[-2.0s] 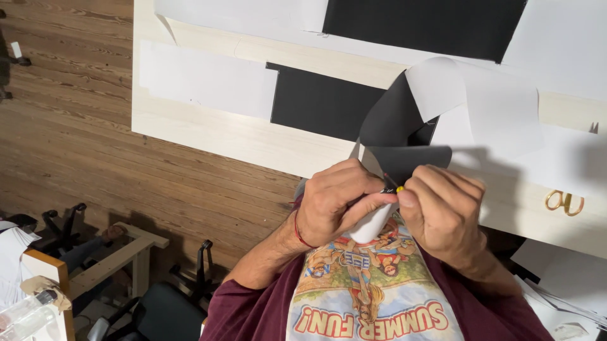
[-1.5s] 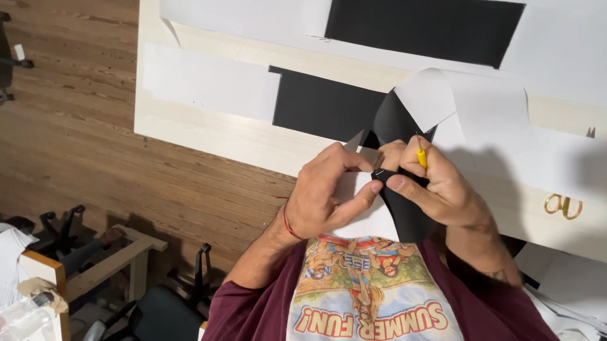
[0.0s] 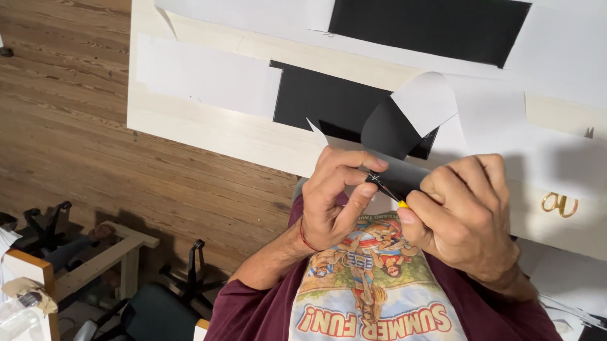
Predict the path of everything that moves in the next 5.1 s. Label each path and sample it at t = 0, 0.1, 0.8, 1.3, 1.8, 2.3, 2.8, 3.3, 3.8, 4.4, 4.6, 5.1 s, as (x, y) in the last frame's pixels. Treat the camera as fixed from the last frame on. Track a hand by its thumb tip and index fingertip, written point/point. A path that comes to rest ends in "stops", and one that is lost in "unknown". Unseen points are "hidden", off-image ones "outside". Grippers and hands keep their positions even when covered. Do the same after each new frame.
yellow seam ripper: (401, 204) (399, 202) (403, 197) (401, 208) (397, 199) (436, 158) (430, 160) (436, 140) (399, 205) (409, 185) (410, 145) (420, 152)
black and white stitched fabric strip: (394, 131) (392, 130) (395, 121) (397, 122) (403, 121) (399, 128) (384, 128) (384, 147) (383, 139) (377, 132) (378, 156) (380, 138)
left hand: (370, 185)/(369, 189) (370, 186)/(368, 190) (374, 185)/(377, 192) (373, 184)/(375, 192) (387, 191)/(388, 198) (369, 184)/(368, 191) (387, 195)/(378, 203) (369, 191)/(363, 195) (375, 191)/(369, 193) (376, 187)/(372, 191) (379, 189)/(372, 196) (378, 197)/(379, 210)
right hand: (403, 206)/(424, 208) (399, 204)/(421, 208) (401, 206)/(412, 210) (394, 214)/(415, 218) (397, 209)/(404, 208) (391, 186)/(430, 182) (395, 188)/(422, 184) (437, 155)/(419, 142) (401, 209)/(418, 210) (417, 191)/(409, 199) (418, 156)/(396, 152) (392, 184)/(421, 171)

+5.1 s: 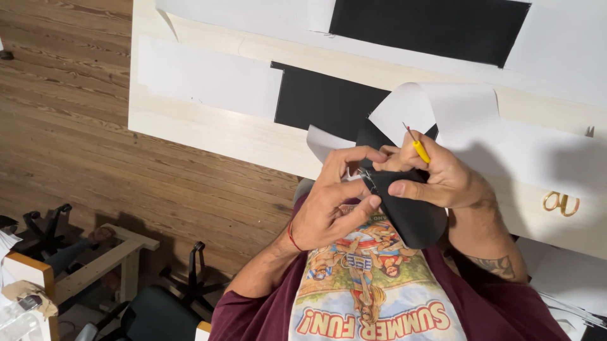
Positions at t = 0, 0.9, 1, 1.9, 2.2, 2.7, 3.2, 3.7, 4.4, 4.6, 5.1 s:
yellow seam ripper: (420, 151) (398, 209) (397, 208) (388, 195) (388, 195) (404, 146) (406, 126) (412, 199) (391, 206) (388, 206) (425, 180)
black and white stitched fabric strip: (379, 137) (368, 138) (367, 133) (366, 126) (364, 126) (379, 156) (368, 131) (358, 140) (360, 140) stops
left hand: (378, 196)/(379, 209) (367, 193)/(368, 197) (368, 194)/(370, 196) (365, 185)/(369, 195) (371, 187)/(370, 196) (375, 194)/(376, 205) (373, 202)/(375, 215) (358, 195)/(366, 199) (363, 194)/(370, 202) (363, 195)/(368, 201) (376, 202)/(380, 208)
right hand: (392, 183)/(422, 169) (399, 215)/(418, 212) (399, 213)/(417, 211) (391, 206)/(393, 205) (393, 205)/(392, 210) (409, 159)/(369, 143) (381, 184)/(412, 151) (413, 212)/(429, 200) (390, 218)/(403, 214) (388, 215)/(396, 217) (424, 188)/(413, 200)

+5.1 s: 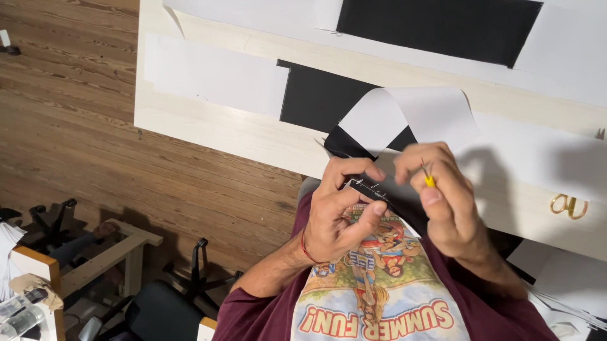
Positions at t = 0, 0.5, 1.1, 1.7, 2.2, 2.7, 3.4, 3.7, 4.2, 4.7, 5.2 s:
yellow seam ripper: (430, 181) (420, 139) (440, 158) (402, 220) (392, 211) (390, 207) (392, 206) (427, 159) (393, 138) (398, 140) (380, 120)
black and white stitched fabric strip: (370, 140) (374, 139) (372, 152) (367, 146) (368, 144) (372, 143) (375, 143) (374, 148) (378, 165) (378, 171) (370, 166)
left hand: (380, 203)/(384, 209) (375, 205)/(371, 217) (362, 203)/(369, 211) (364, 202)/(367, 208) (366, 201)/(374, 207) (364, 197)/(372, 205) (373, 202)/(381, 212) (366, 202)/(369, 214) (354, 183)/(343, 194) (367, 201)/(366, 207) (357, 200)/(364, 209)
right hand: (429, 190)/(417, 202) (390, 193)/(421, 163) (440, 150)/(428, 165) (401, 223)/(416, 219) (392, 220)/(400, 218) (395, 214)/(397, 220) (400, 214)/(393, 222) (424, 165)/(410, 182) (366, 189)/(391, 159) (374, 194)/(398, 165) (364, 194)/(379, 142)

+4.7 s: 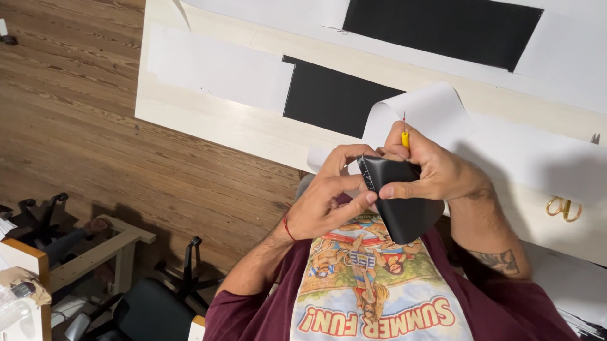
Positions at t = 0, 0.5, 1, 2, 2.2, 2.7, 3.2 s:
yellow seam ripper: (405, 138) (389, 118) (403, 207) (405, 208) (404, 207) (402, 193) (404, 206)
black and white stitched fabric strip: (384, 169) (378, 163) (378, 144) (384, 146) (385, 143) stops
left hand: (373, 198)/(372, 204) (364, 196)/(370, 205) (367, 191)/(365, 194) (370, 184)/(374, 192) (370, 187)/(375, 193) (382, 192)/(384, 197) (372, 184)/(377, 191)
right hand: (380, 192)/(404, 163) (370, 190)/(387, 139) (399, 209)/(424, 211) (400, 211)/(416, 218) (401, 207)/(416, 216) (416, 200)/(404, 207) (402, 206)/(412, 215)

